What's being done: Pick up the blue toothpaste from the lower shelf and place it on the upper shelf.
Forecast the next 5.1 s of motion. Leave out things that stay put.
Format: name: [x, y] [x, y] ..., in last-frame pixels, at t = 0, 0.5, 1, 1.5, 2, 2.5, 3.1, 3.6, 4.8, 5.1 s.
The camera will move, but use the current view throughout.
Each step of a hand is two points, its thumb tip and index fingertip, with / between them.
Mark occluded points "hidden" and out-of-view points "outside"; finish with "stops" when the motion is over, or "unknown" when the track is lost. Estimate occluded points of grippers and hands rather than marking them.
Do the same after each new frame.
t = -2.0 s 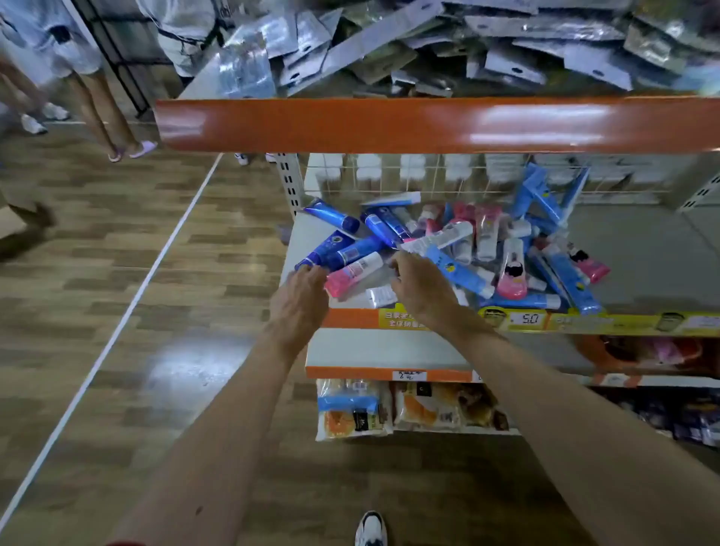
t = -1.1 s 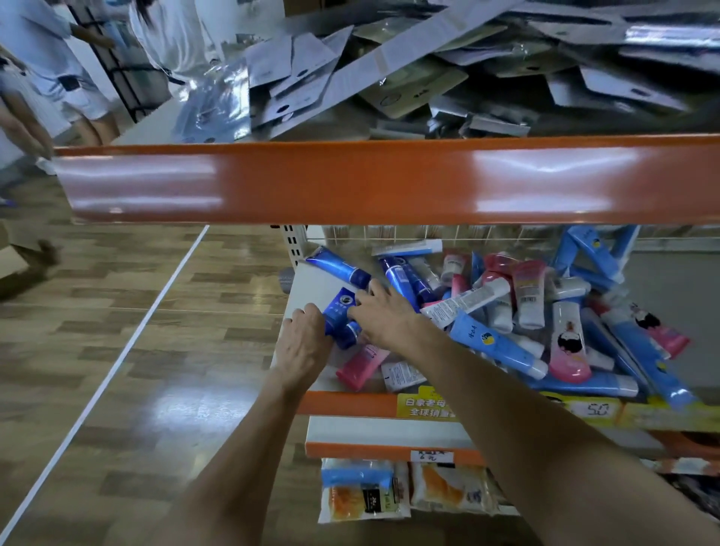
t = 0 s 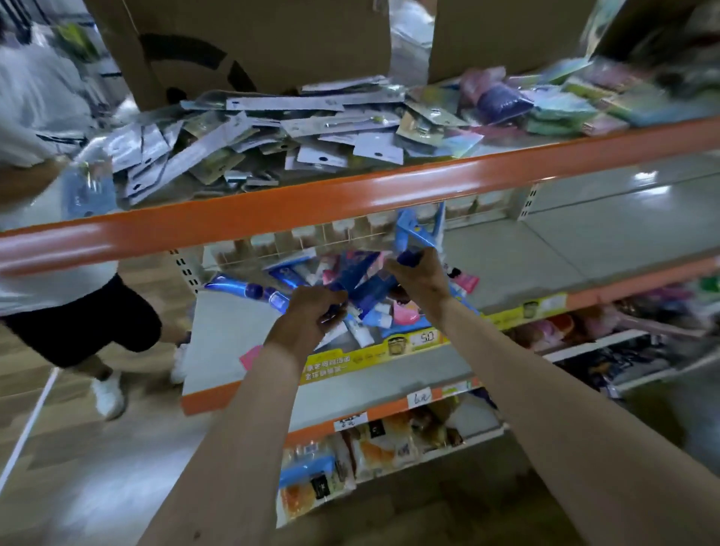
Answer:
dark blue toothpaste tube: [351, 278] [463, 293] [635, 273] [669, 244] outside outside outside outside outside outside
dark blue toothpaste tube: [379, 286] [501, 297] [698, 281] outside outside outside outside outside outside outside
left hand: [346, 296]/[341, 295] [457, 304]/[457, 306] [643, 289]/[633, 288] [687, 257]/[657, 254] outside outside outside outside outside outside
right hand: [377, 265]/[399, 267] [490, 295]/[485, 301] [661, 303]/[656, 296] [697, 267]/[717, 263] outside outside outside outside outside outside

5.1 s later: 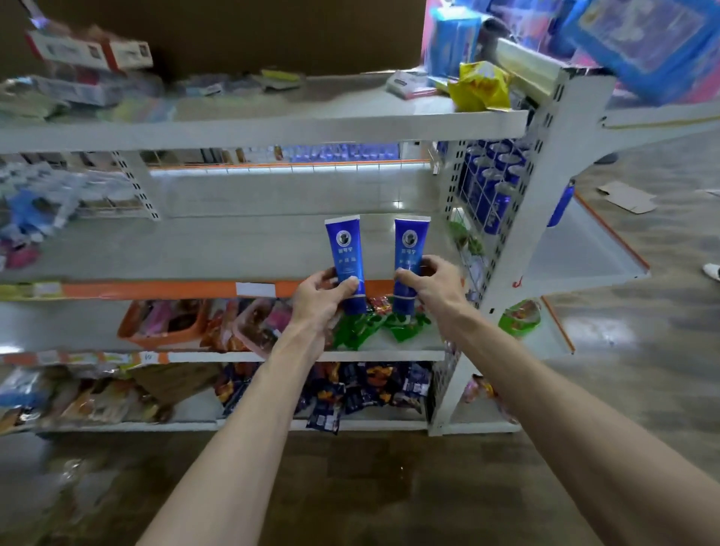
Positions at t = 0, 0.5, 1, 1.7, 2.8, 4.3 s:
dark blue toothpaste tube: [348, 263] [351, 216] [353, 210] [348, 241] [368, 219] [388, 198]
dark blue toothpaste tube: [408, 263] [398, 219] [397, 212] [400, 238] [409, 228] [418, 197]
left hand: [357, 281]/[344, 272] [357, 230]/[349, 223] [359, 224]/[349, 219] [354, 253]/[347, 246] [372, 235]/[365, 221] [391, 209]/[383, 196]
right hand: [396, 270]/[405, 264] [391, 224]/[399, 220] [389, 217]/[397, 213] [394, 241]/[403, 234] [404, 233]/[412, 224] [414, 202]/[421, 193]

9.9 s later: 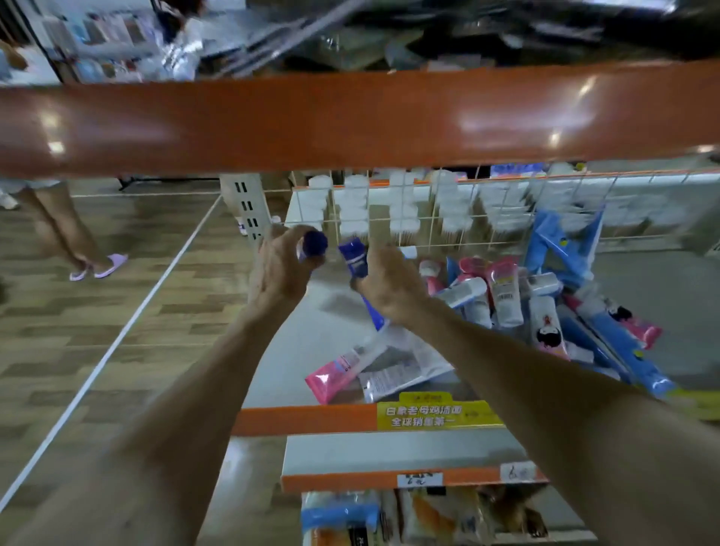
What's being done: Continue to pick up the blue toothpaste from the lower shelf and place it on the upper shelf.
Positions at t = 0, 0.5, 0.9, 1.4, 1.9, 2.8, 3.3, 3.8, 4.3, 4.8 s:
dark blue toothpaste tube: [312, 242] [413, 257] [676, 312] outside outside outside outside outside outside outside
dark blue toothpaste tube: [362, 279] [466, 272] outside outside outside outside outside outside outside outside
left hand: [322, 255]/[315, 234] [397, 251]/[396, 251] [663, 290]/[684, 307] outside outside outside outside outside outside outside
right hand: [352, 278]/[366, 252] [488, 256]/[496, 260] outside outside outside outside outside outside outside outside

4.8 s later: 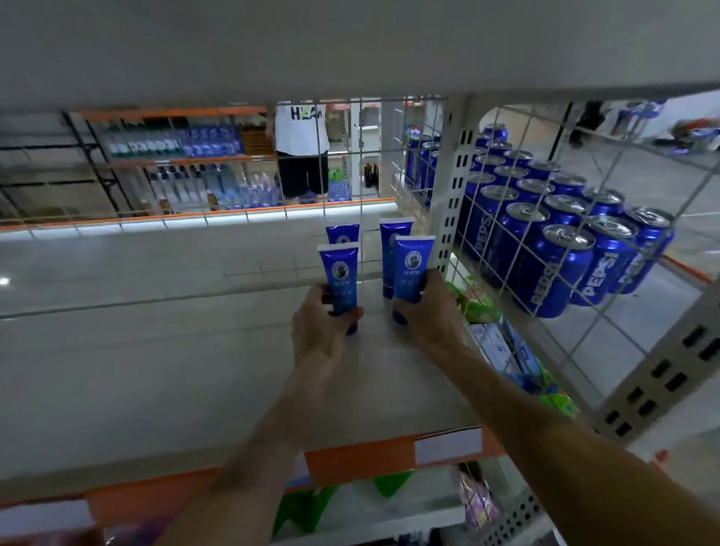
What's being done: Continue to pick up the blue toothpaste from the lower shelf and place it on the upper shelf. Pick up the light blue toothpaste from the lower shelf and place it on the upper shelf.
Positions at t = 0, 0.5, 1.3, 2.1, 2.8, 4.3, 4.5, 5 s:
left hand: [363, 307]/[335, 285] [367, 312]/[338, 289] [367, 307]/[338, 283] [366, 318]/[337, 293] [32, 393]/[23, 386] outside outside outside
right hand: [395, 298]/[411, 273] [393, 309]/[406, 284] [391, 305]/[406, 283] [390, 315]/[411, 290] [110, 358]/[128, 341] outside outside outside

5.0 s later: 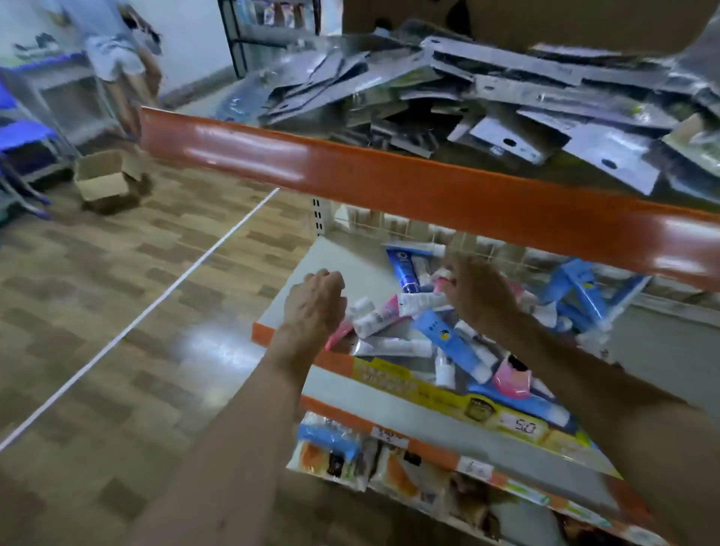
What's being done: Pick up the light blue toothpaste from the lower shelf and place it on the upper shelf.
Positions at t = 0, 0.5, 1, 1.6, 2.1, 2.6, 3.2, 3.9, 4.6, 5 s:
dark blue toothpaste tube: [404, 270] [404, 270] [404, 263] [378, 275] [372, 268] [413, 254] [718, 394] outside outside outside
light blue toothpaste tube: [414, 249] [414, 249] [414, 249] [414, 249] [401, 243] [455, 252] outside outside outside outside
left hand: [341, 291]/[340, 280] [370, 288]/[372, 280] [417, 271]/[403, 278] [381, 283]/[370, 272] [376, 277]/[364, 275] [416, 272]/[410, 258] outside/[714, 419] outside outside outside
right hand: [445, 278]/[446, 277] [444, 285]/[442, 283] [455, 273]/[459, 268] [428, 252]/[427, 251] [412, 257]/[416, 256] [449, 254]/[451, 262] outside outside outside outside

